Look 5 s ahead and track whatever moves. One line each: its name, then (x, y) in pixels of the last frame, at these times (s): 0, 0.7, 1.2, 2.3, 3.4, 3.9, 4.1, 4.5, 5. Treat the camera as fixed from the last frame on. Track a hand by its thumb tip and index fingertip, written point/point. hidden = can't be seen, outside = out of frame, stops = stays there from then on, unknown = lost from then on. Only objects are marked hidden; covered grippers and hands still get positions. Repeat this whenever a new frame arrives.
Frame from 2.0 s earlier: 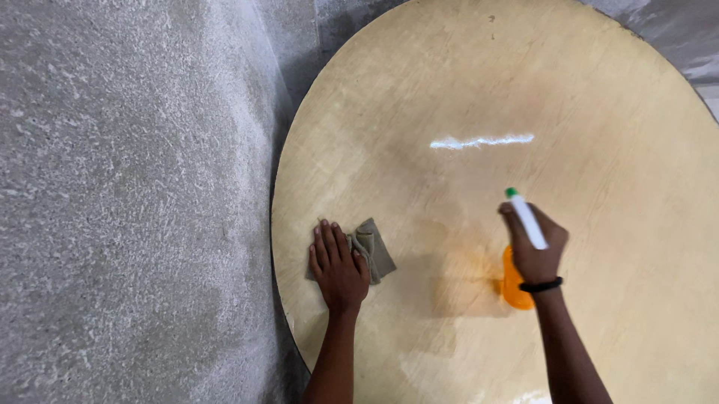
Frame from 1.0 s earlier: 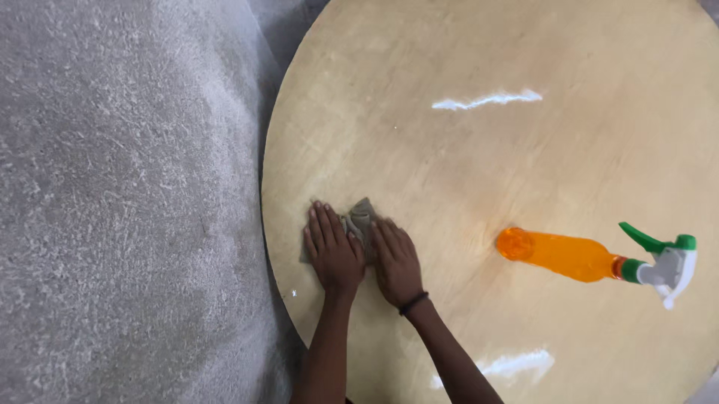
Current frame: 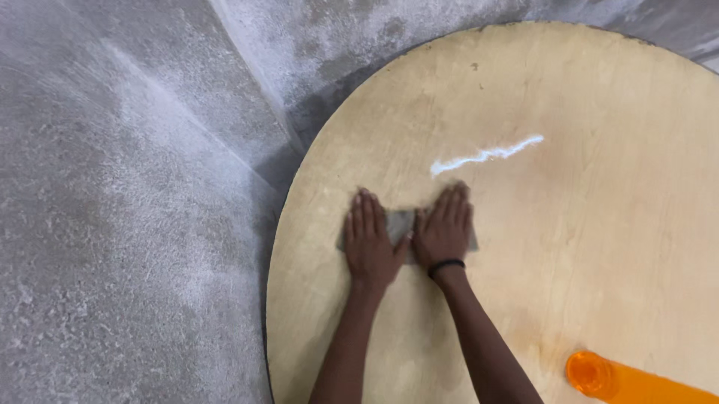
grey cleaning cloth: (404, 233) (475, 249) (356, 206) (353, 250) (370, 348) (420, 292) (403, 267) (373, 339) (438, 312)
left hand: (410, 232)/(370, 196) (482, 264)/(451, 209) (343, 204)/(315, 182) (339, 240)/(307, 214) (362, 349)/(336, 322) (414, 292)/(397, 253) (399, 269)/(380, 235) (368, 348)/(354, 313) (426, 317)/(407, 274)
right hand: (420, 210)/(452, 187) (497, 240)/(535, 227) (367, 185)/(386, 153) (359, 243)/(382, 209) (374, 353)/(381, 316) (431, 284)/(448, 256) (411, 260)/(424, 231) (373, 336)/(373, 304) (450, 302)/(465, 273)

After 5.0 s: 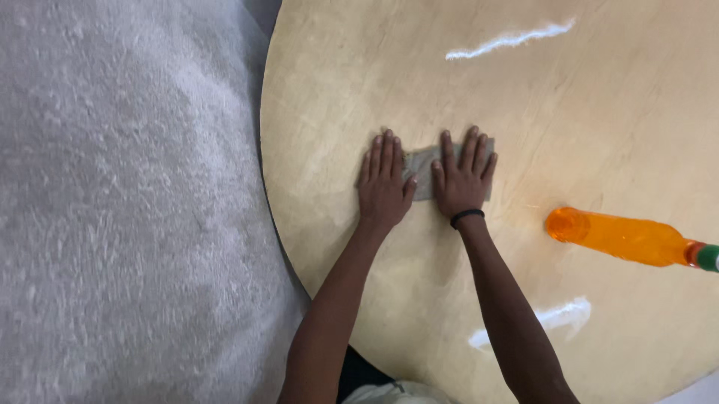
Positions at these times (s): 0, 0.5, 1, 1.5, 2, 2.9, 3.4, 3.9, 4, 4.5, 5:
grey cleaning cloth: (425, 173) (376, 223) (416, 199) (367, 244) (450, 211) (416, 279) (426, 171) (379, 290) (401, 307) (434, 180) (391, 272)
left hand: (413, 179)/(391, 138) (382, 240)/(348, 214) (419, 209)/(383, 164) (370, 254)/(328, 226) (456, 227)/(430, 181) (421, 289)/(386, 251) (428, 175)/(396, 135) (386, 301)/(356, 272) (403, 311)/(376, 278) (431, 189)/(414, 152) (392, 279)/(364, 260)
right hand: (435, 163)/(448, 132) (376, 223)/(380, 186) (430, 191)/(455, 161) (368, 248)/(369, 213) (453, 212)/(470, 178) (419, 284)/(426, 248) (430, 166)/(453, 140) (383, 296)/(381, 261) (403, 309)/(404, 272) (438, 172)/(460, 141) (391, 269)/(391, 234)

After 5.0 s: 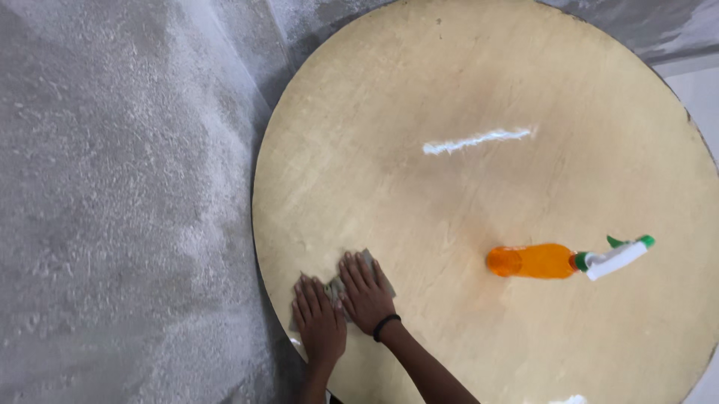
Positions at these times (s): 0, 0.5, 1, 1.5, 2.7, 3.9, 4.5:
grey cleaning cloth: (338, 295) (401, 285) (368, 213) (407, 351) (421, 367) (389, 361) (394, 232)
left hand: (339, 301)/(315, 279) (398, 293)/(381, 263) (368, 227)/(351, 203) (411, 365)/(387, 336) (434, 389)/(403, 349) (405, 385)/(369, 340) (399, 250)/(367, 209)
right hand: (340, 293)/(343, 261) (404, 283)/(425, 254) (372, 214)/(388, 184) (409, 348)/(412, 311) (422, 368)/(414, 333) (392, 367)/(384, 331) (401, 227)/(414, 197)

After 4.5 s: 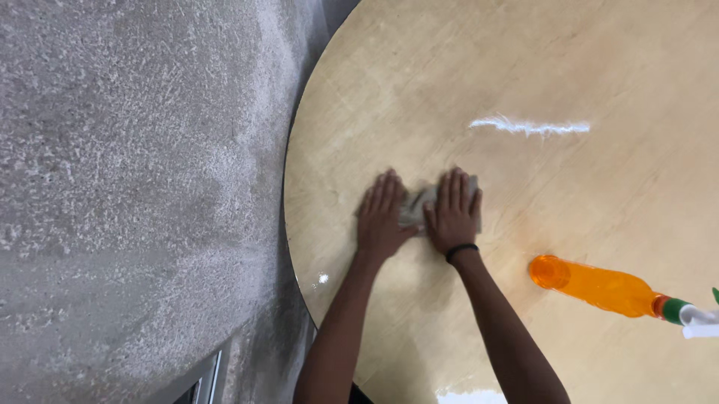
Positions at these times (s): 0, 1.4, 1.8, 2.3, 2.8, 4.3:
grey cleaning cloth: (418, 209) (387, 208) (385, 330) (448, 239) (357, 261) (416, 336)
left hand: (419, 229)/(395, 178) (401, 226)/(370, 191) (378, 329)/(368, 313) (445, 257)/(434, 212) (366, 275)/(331, 251) (426, 354)/(397, 313)
right hand: (426, 204)/(448, 175) (390, 209)/(395, 174) (386, 335)/(383, 304) (456, 236)/(470, 207) (364, 264)/(361, 231) (423, 343)/(427, 307)

